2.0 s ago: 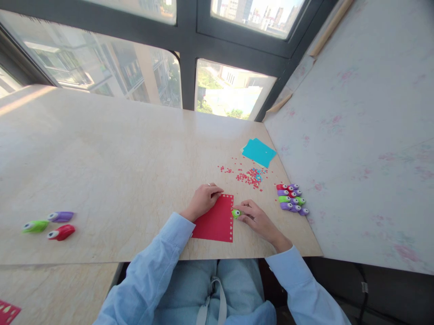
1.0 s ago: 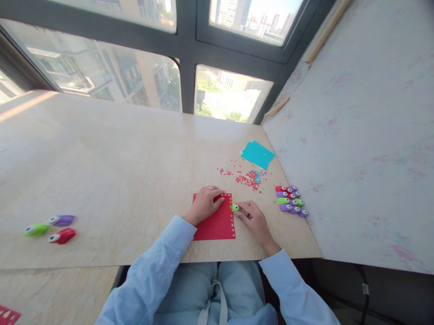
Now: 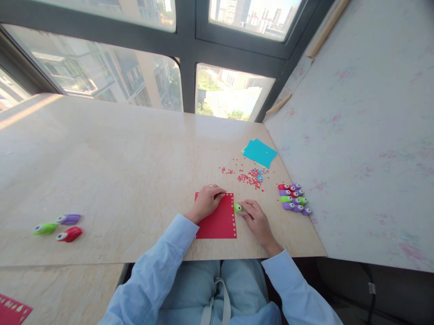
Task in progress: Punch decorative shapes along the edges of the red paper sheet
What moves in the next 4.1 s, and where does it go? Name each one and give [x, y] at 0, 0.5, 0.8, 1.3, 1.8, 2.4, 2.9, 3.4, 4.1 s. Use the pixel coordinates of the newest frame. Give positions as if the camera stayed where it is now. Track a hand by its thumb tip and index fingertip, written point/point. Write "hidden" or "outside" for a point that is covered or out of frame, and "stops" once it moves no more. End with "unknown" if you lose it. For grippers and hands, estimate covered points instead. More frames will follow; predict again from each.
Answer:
green craft punch: [239, 208] [236, 203] [236, 203] [234, 207] [235, 201] stops
right hand: [241, 211]/[237, 202] [244, 204]/[237, 201] [239, 210]/[233, 196] [235, 210]/[231, 201] [237, 203]/[232, 197] [237, 200]/[231, 195] [237, 200]/[232, 194] [237, 201]/[232, 195] [236, 203]/[230, 196]

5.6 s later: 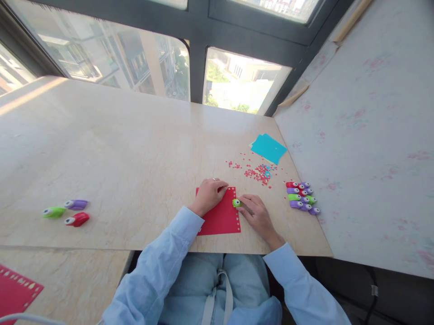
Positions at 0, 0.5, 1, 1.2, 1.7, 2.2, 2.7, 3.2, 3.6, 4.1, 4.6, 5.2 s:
green craft punch: [237, 203] [236, 203] [236, 203] [236, 203] [236, 203] [236, 203] [236, 203] [236, 204] [235, 203] [264, 185] [258, 182] [264, 183]
right hand: [239, 208]/[236, 198] [240, 205]/[240, 196] [236, 201]/[242, 203] [236, 201]/[243, 203] [236, 201]/[245, 207] [235, 202]/[246, 207] [235, 202]/[245, 206] [233, 203]/[245, 206] [236, 202]/[238, 194] [261, 185]/[262, 184] [254, 185]/[254, 186] [268, 181]/[263, 183]

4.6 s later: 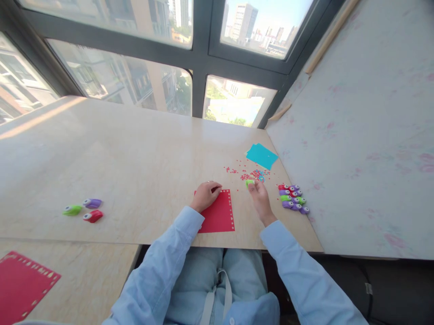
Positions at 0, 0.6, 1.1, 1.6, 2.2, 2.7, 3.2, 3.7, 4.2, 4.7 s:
green craft punch: [251, 182] [256, 182] [236, 192] [161, 213] [107, 216] stops
purple craft punch: [288, 205] [288, 205] [288, 205] [288, 205] [288, 205] [288, 205] [288, 205] [288, 205] [288, 204] [268, 212]
right hand: [248, 184]/[249, 187] [259, 180]/[256, 184] [238, 187]/[233, 193] [155, 220]/[161, 214] [124, 222]/[118, 211] [161, 218]/[157, 215] [225, 232]/[222, 231] [276, 211]/[278, 204] [286, 207]/[288, 200] [267, 211]/[265, 208]

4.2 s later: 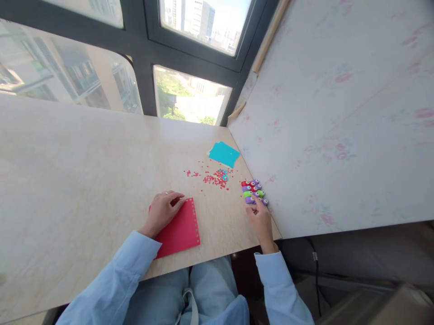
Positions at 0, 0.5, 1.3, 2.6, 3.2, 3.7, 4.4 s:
purple craft punch: [250, 200] [232, 213] [202, 215] [199, 219] stops
right hand: [248, 205]/[250, 196] [230, 213]/[229, 210] [202, 218]/[196, 212] [197, 221]/[191, 214] [197, 214]/[201, 212] [189, 220]/[200, 217] [196, 218]/[200, 216]

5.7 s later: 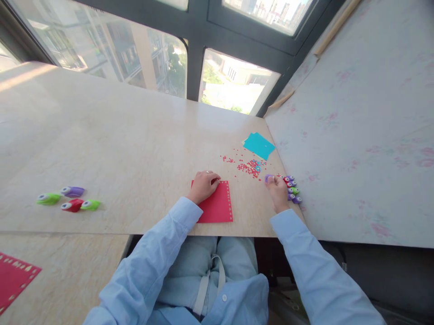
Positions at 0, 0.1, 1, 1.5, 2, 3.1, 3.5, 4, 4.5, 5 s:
red paper sheet: [213, 202] [213, 203] [217, 180] [225, 184] hidden [226, 183] [226, 184] [230, 192] [228, 191] [227, 188]
purple craft punch: [270, 181] [268, 178] [259, 196] [245, 196] [158, 202] [112, 191] stops
green craft punch: [280, 190] [280, 190] [280, 190] [280, 190] [280, 190] [280, 190] [280, 190] [279, 188] [254, 188] [249, 175]
left hand: [218, 181]/[220, 181] [217, 181]/[221, 181] [203, 169]/[197, 164] [206, 177]/[207, 172] unknown
right hand: [266, 177]/[265, 180] [267, 175]/[265, 178] [265, 194]/[260, 195] [247, 194]/[245, 193] [158, 208]/[153, 206] [201, 189]/[195, 186] [273, 188]/[276, 181] [274, 189]/[279, 187] [256, 192]/[248, 183] [247, 178]/[247, 173]

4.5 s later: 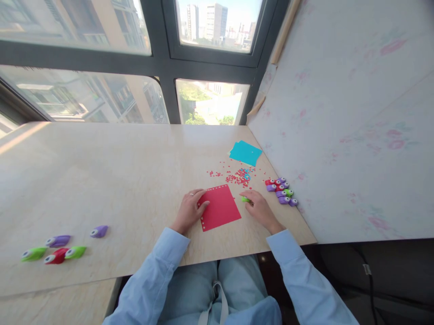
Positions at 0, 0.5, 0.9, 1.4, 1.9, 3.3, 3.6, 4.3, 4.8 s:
red paper sheet: [219, 208] [218, 204] [215, 205] [214, 203] [212, 205] [209, 209] stops
green craft punch: [245, 199] [237, 187] [240, 187] [244, 185] [235, 190] stops
right hand: [249, 202]/[239, 195] [235, 190]/[235, 185] [238, 191]/[240, 185] [241, 188]/[244, 182] [234, 192]/[234, 186] stops

